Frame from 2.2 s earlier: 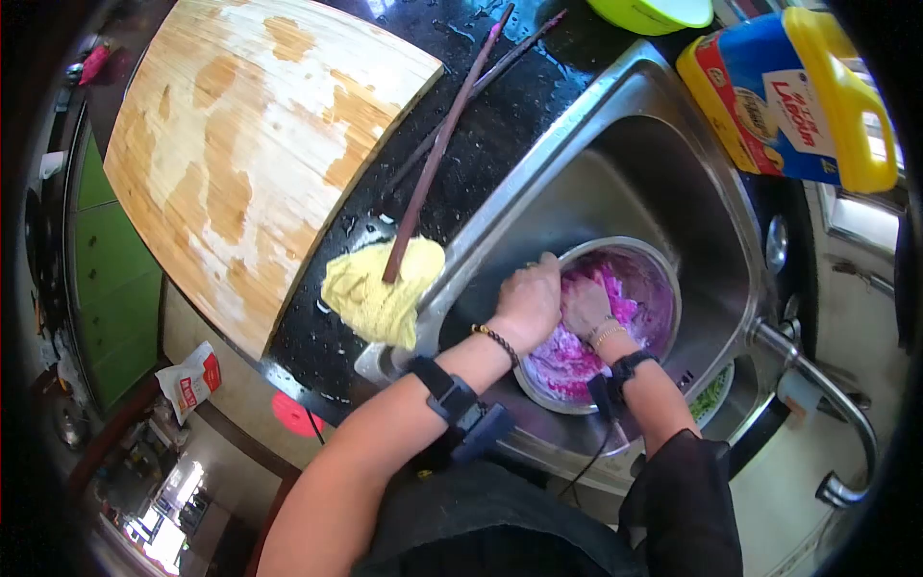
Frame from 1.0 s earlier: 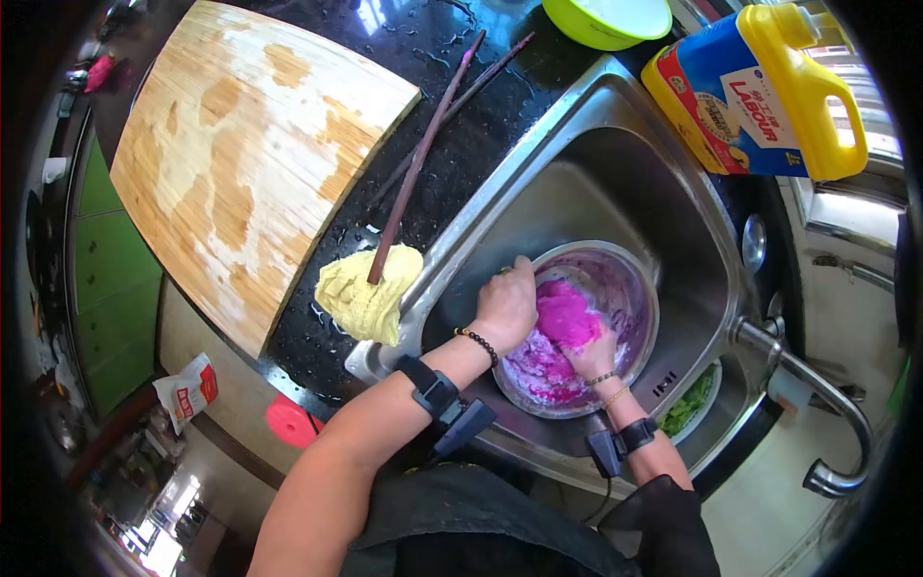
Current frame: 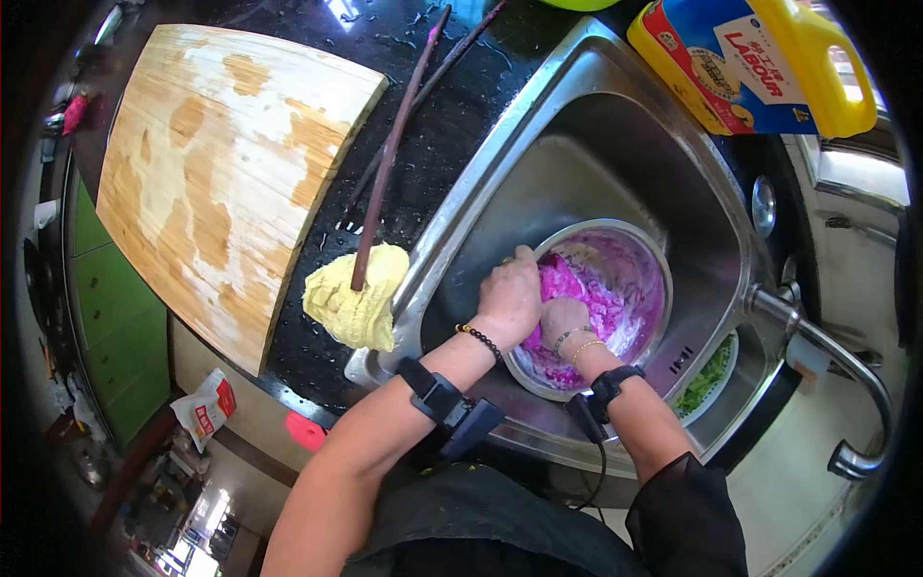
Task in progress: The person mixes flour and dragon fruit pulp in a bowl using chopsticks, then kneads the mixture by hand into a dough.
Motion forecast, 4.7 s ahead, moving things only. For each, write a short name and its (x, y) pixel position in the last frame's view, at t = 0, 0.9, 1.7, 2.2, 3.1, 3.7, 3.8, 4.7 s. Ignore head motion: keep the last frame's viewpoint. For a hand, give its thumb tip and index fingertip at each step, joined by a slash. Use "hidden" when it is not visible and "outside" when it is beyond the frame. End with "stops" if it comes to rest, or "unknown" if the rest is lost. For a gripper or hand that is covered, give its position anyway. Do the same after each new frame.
left hand: (524, 285)/(521, 269) (515, 267)/(508, 250) (518, 259)/(512, 250) (517, 269)/(510, 250) (515, 272)/(510, 252) (517, 271)/(513, 251) (518, 270)/(515, 252) (517, 273)/(515, 259)
right hand: (549, 326)/(550, 323) (569, 319)/(576, 276) (565, 376)/(570, 356) (558, 343)/(560, 340) (557, 362)/(562, 327) (526, 349)/(538, 323) (542, 358)/(552, 342) (531, 289)/(531, 278)

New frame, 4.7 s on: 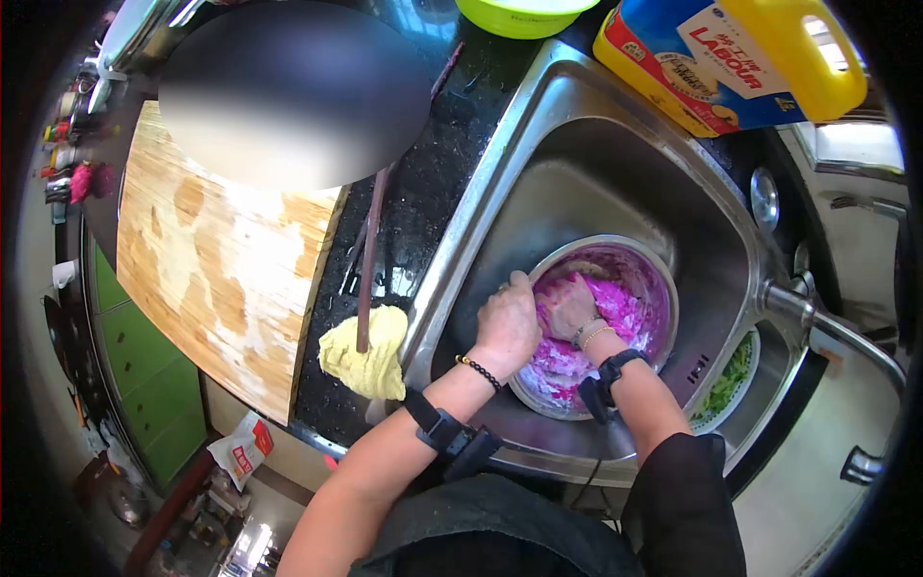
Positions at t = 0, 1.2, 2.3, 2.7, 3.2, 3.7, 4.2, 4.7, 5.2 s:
pink dragon fruit dough: (588, 326) (570, 338) (576, 320) (578, 331) (577, 352) (604, 349) (596, 329) (587, 339) (588, 331)
right hand: (542, 315)/(542, 304) (565, 367)/(576, 337) (565, 339)/(570, 330) (587, 349)/(609, 294) (526, 346)/(542, 324) (608, 383)/(617, 377) (565, 354)/(565, 337) (556, 329)/(558, 306) (597, 348)/(608, 297)

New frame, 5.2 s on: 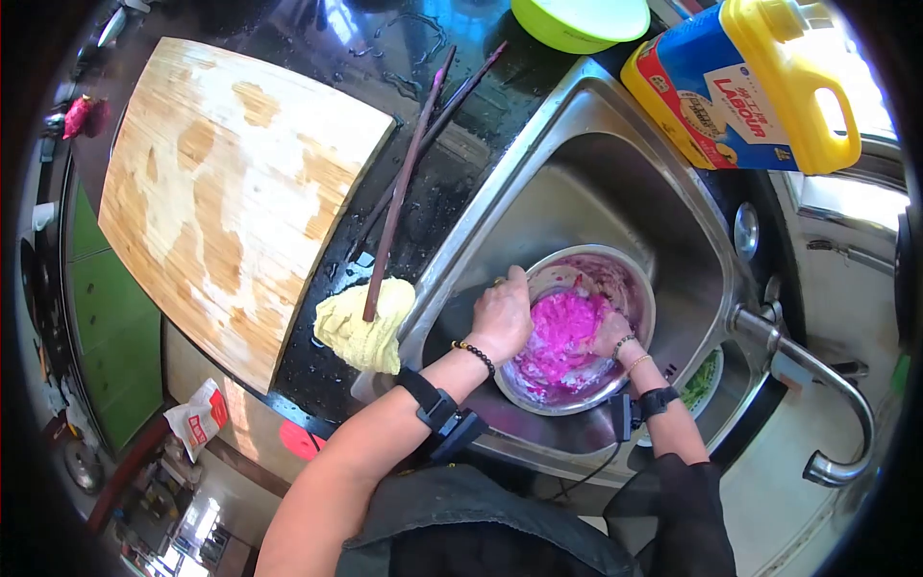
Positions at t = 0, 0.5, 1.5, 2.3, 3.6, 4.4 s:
pink dragon fruit dough: (564, 330) (574, 347) (552, 330) (558, 342) (575, 340) (566, 329)
right hand: (571, 347)/(586, 300) (588, 363)/(597, 339) (539, 352)/(538, 355) (557, 397)/(576, 350) (551, 373)/(555, 364) (536, 333)/(536, 300)

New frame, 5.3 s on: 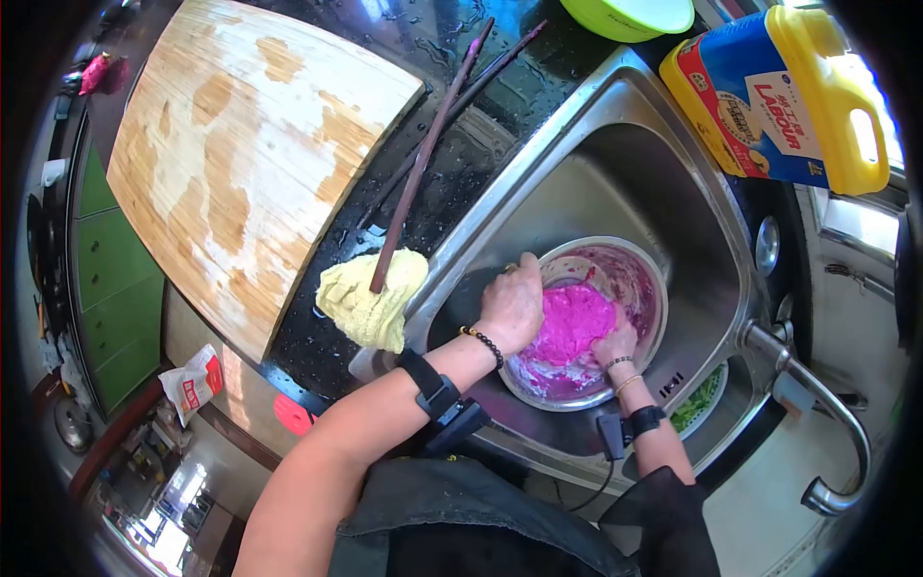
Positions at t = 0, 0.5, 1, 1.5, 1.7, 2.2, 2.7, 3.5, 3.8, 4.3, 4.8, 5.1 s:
pink dragon fruit dough: (570, 323) (596, 322) (566, 333) (568, 319) (565, 319) (564, 351) (574, 331) (568, 333) (569, 326) (570, 333) (573, 324) (567, 324)
right hand: (596, 337)/(612, 305) (609, 357)/(633, 320) (553, 372)/(552, 353) (547, 342)/(553, 335) (548, 342)/(556, 334) (548, 402)/(558, 381) (555, 372)/(554, 352) (544, 396)/(551, 367) (550, 327)/(555, 297) (581, 369)/(580, 355) (559, 331)/(556, 333) (562, 333)/(564, 327)

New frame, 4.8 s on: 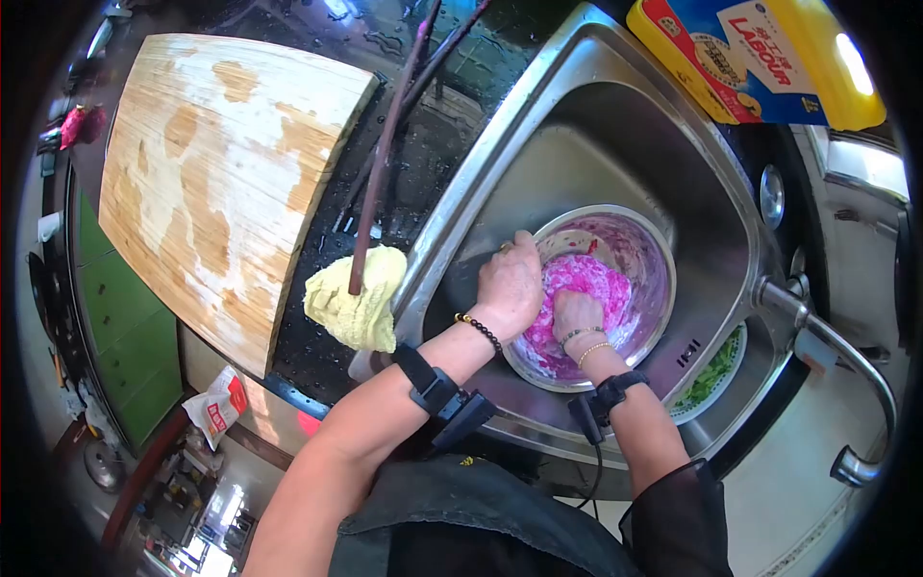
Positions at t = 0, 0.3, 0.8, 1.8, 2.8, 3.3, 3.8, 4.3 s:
pink dragon fruit dough: (580, 300) (573, 300) (578, 326) (568, 309) (576, 300) (566, 303) (575, 321) (585, 311)
right hand: (566, 309)/(563, 311) (569, 311)/(570, 304) (578, 379)/(586, 378) (570, 352)/(559, 327) (568, 331)/(570, 318) (565, 294)/(571, 258) (563, 355)/(571, 344) (565, 335)/(563, 329)

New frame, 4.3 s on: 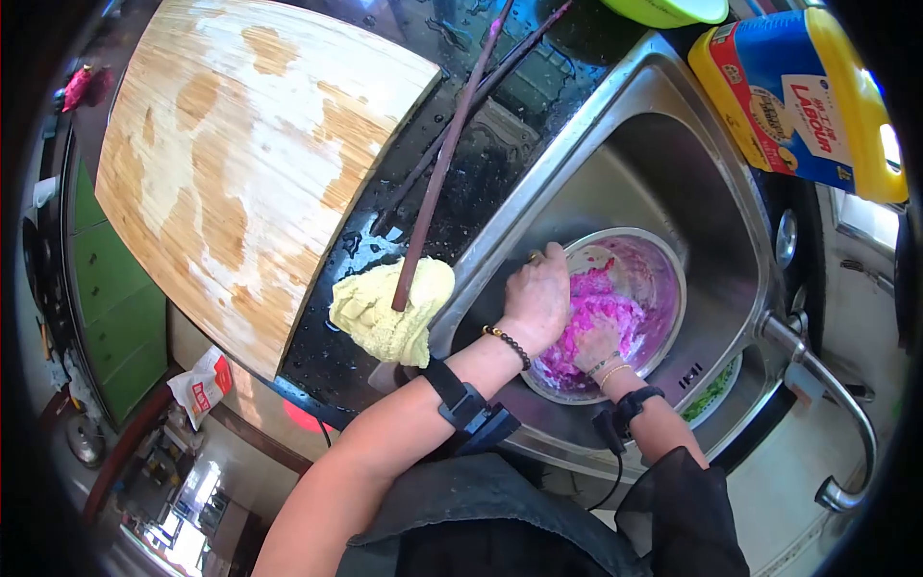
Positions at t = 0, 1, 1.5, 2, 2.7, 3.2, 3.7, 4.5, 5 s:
pink dragon fruit dough: (594, 326) (603, 322) (609, 327) (603, 319) (591, 324) (590, 322) (583, 341) (596, 317) (578, 351)
metal mixing bowl: (601, 316) (612, 326) (617, 322) (613, 316) (603, 322) (601, 323) (597, 324) (594, 323) (597, 338)
right hand: (573, 348)/(571, 341) (554, 322)/(554, 315) (564, 375)/(580, 371) (568, 344)/(564, 339) (580, 361)/(596, 311) (616, 297)/(613, 290) (570, 375)/(575, 364) (560, 343)/(561, 341) (572, 395)/(563, 374)

